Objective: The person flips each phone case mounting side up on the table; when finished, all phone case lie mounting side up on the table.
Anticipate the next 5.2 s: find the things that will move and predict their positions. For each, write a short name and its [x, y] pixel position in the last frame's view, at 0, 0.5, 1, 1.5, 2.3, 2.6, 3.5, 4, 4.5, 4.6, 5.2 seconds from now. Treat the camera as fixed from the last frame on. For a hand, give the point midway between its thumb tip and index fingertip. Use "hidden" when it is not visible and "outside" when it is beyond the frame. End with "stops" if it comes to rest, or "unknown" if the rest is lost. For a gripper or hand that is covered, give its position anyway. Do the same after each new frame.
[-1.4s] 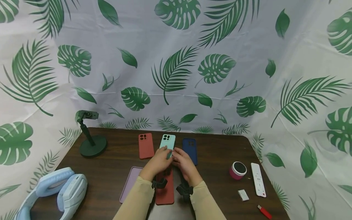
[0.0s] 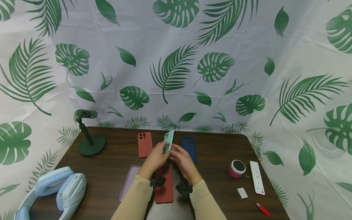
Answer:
left hand: [172, 147] [170, 144] [166, 144] [164, 145] [164, 148] [167, 153] [167, 149] [149, 144] [143, 147] [144, 148] [145, 151]
right hand: [173, 147] [171, 147] [168, 151] [168, 154] [167, 155] [167, 158] [167, 151] [161, 146] [157, 149] stops

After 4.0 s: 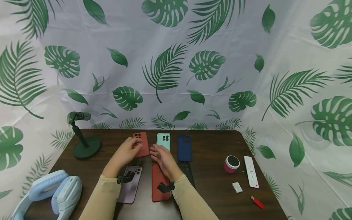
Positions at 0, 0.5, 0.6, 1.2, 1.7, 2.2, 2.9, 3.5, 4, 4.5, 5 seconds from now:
left hand: [144, 143] [138, 147] [139, 148] [141, 151] [141, 150] [141, 150] [143, 148] [143, 146] [143, 147] [139, 148] [135, 149]

